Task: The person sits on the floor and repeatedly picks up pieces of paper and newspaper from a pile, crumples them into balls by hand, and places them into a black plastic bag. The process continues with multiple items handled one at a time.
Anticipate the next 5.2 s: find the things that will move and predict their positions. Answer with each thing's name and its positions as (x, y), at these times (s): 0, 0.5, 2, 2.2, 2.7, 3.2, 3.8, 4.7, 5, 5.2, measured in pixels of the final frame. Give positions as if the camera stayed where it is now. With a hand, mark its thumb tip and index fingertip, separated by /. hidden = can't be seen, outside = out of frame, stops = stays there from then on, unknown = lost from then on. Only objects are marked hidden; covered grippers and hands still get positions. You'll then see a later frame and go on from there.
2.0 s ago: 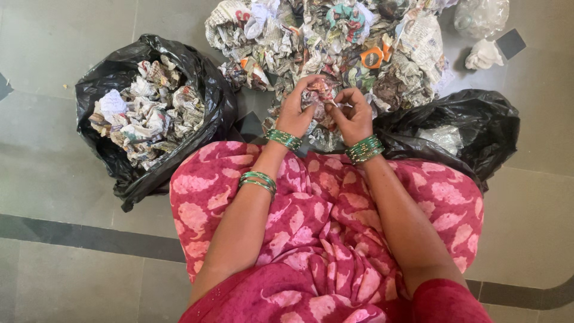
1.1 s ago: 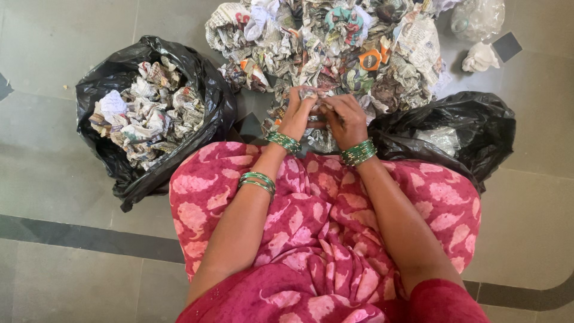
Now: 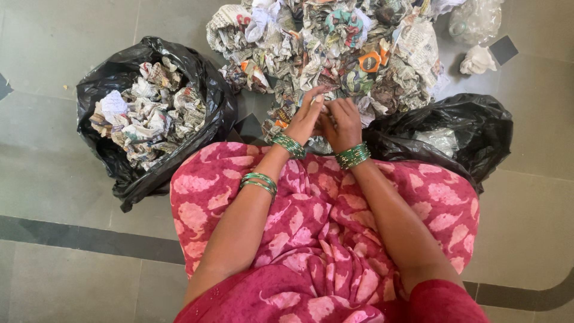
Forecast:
crumpled newspaper piece with reddish print: (321, 104) (313, 106) (312, 108) (323, 105) (331, 109) (321, 105) (315, 104) (287, 87) (288, 89) (266, 93)
left hand: (316, 100)/(322, 91) (324, 108)/(317, 94) (319, 107)/(314, 98) (316, 106)/(323, 95) (329, 108)/(338, 103) (325, 106)/(323, 98) (320, 106)/(315, 94) (298, 80)/(297, 81) (296, 85)/(292, 82) (273, 108)/(271, 85)
right hand: (324, 114)/(325, 105) (313, 119)/(325, 88) (326, 111)/(320, 94) (331, 103)/(321, 88) (336, 107)/(328, 99) (324, 122)/(316, 91) (318, 121)/(319, 91) (311, 137)/(304, 119) (318, 149)/(307, 121) (319, 147)/(304, 120)

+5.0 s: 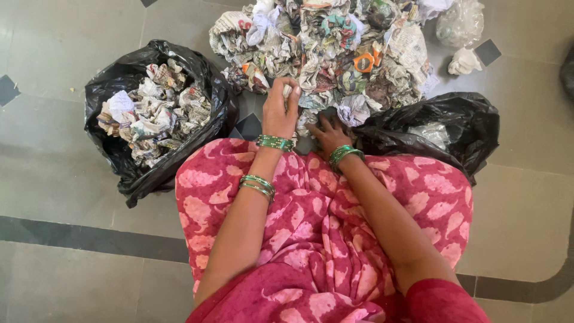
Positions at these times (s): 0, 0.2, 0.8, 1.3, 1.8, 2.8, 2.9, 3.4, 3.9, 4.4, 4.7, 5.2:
crumpled newspaper piece with reddish print: (288, 92) (266, 95) (161, 130) hidden hidden hidden hidden hidden hidden hidden hidden hidden
left hand: (296, 88)/(292, 84) (273, 110)/(271, 88) (171, 133)/(144, 127) (193, 151)/(192, 151) (99, 146)/(96, 138) (108, 144)/(112, 148) (102, 147)/(107, 150) (114, 160)/(88, 145) (319, 111)/(314, 97) (316, 121)/(310, 117) (311, 117)/(311, 112) (329, 126)/(316, 121)
right hand: (316, 152)/(305, 125) (317, 150)/(303, 124) (318, 139)/(299, 119) (319, 141)/(299, 119) (316, 145)/(301, 118) (315, 148)/(298, 119) (316, 153)/(299, 118) (313, 151)/(301, 120) (314, 143)/(317, 128) (325, 139)/(321, 130) (333, 129)/(332, 124) (331, 127)/(342, 115)

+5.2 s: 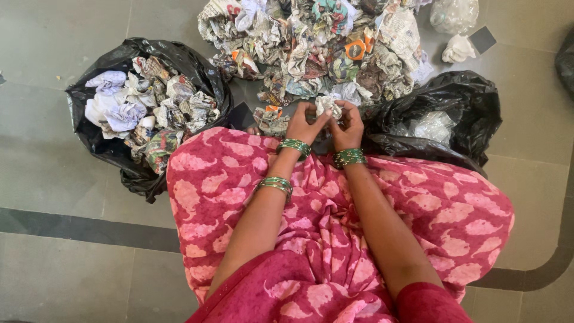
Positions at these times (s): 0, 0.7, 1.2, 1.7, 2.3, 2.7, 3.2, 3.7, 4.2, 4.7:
white printed newspaper piece: (327, 109) (329, 107) (325, 101) (334, 106) (313, 105) (315, 101) (317, 104) (328, 113) (336, 119) (329, 113)
left hand: (326, 114)/(312, 110) (324, 112)/(317, 104) (320, 106)/(313, 104) (308, 110)/(313, 92) (300, 98)/(289, 83) (302, 108)/(290, 75) (301, 109)/(298, 76) (313, 109)/(317, 89) (329, 104)/(344, 105) (322, 117)/(323, 103)
right hand: (328, 116)/(338, 103) (340, 113)/(340, 103) (322, 120)/(336, 106) (348, 111)/(351, 103) (346, 117)/(340, 120) (349, 107)/(341, 110) (342, 110)/(344, 109) (350, 113)/(353, 108) (343, 117)/(360, 95) (332, 117)/(339, 100)

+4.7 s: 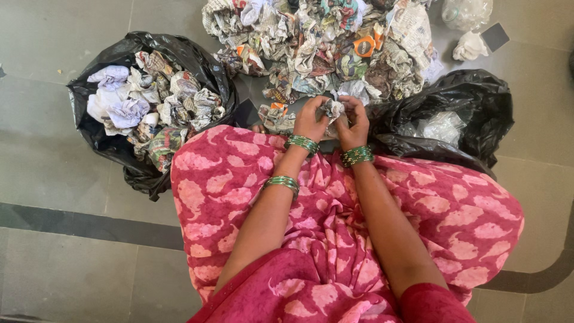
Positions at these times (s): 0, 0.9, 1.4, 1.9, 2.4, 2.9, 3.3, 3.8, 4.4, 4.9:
white printed newspaper piece: (333, 110) (340, 108) (323, 107) (338, 119) (331, 110) (331, 109) (332, 108) (329, 111) (193, 91) (164, 116)
left hand: (325, 115)/(327, 101) (342, 122)/(328, 103) (322, 101)/(314, 86) (342, 118)/(344, 113) (327, 105)/(327, 96) (335, 112)/(328, 111) (334, 112)/(324, 98) (335, 111)/(327, 105) (200, 86)/(183, 78) (169, 119)/(158, 112)
right hand: (336, 115)/(343, 97) (346, 114)/(356, 100) (324, 117)/(333, 99) (337, 115)/(342, 109) (336, 116)/(334, 107) (339, 110)/(343, 101) (337, 112)/(338, 101) (337, 114)/(338, 104) (345, 140)/(339, 130) (325, 157)/(318, 131)

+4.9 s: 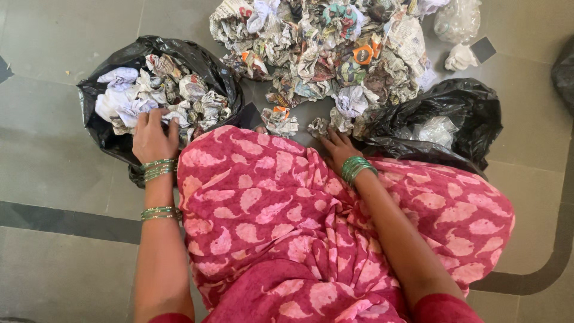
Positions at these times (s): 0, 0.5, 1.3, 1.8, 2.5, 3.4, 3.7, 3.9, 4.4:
black plastic bag of paper balls: (160, 106) (160, 106) (163, 108) (174, 96) (174, 100) (170, 98) stops
left hand: (175, 120)/(165, 113) (175, 110)/(165, 103) (142, 149)/(119, 149) (139, 136)/(137, 125) (134, 141)/(133, 127) (315, 115)/(311, 101) (316, 111)/(308, 93) stops
right hand: (326, 160)/(319, 135) (326, 152)/(315, 128) (320, 148)/(314, 124) (321, 141)/(313, 124) (322, 139)/(317, 118) (317, 148)/(314, 124) (329, 131)/(326, 122) (348, 89)/(343, 79) (364, 71)/(356, 51)

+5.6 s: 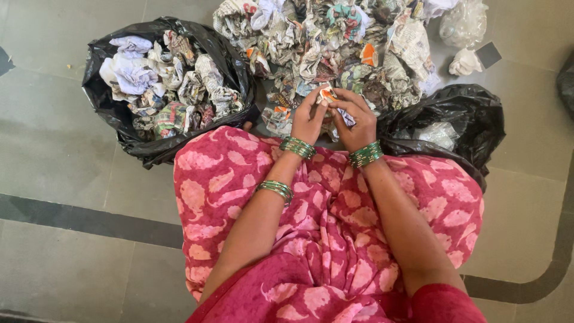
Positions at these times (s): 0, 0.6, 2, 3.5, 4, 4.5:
crushed orange paper cup: (326, 94) (329, 106) (319, 106) (304, 94) (218, 67) (180, 76)
small blue and white scrap: (346, 118) (339, 130) hidden hidden (280, 139) hidden
left hand: (325, 103)/(326, 88) (323, 105)/(326, 96) (325, 104)/(315, 107) (299, 89)/(299, 86) (220, 62)/(207, 54) (176, 72)/(166, 68)
right hand: (333, 110)/(334, 103) (336, 105)/(339, 99) (328, 108)/(326, 108) (290, 137)/(288, 130) (277, 151)/(283, 125) (260, 122)/(267, 123)

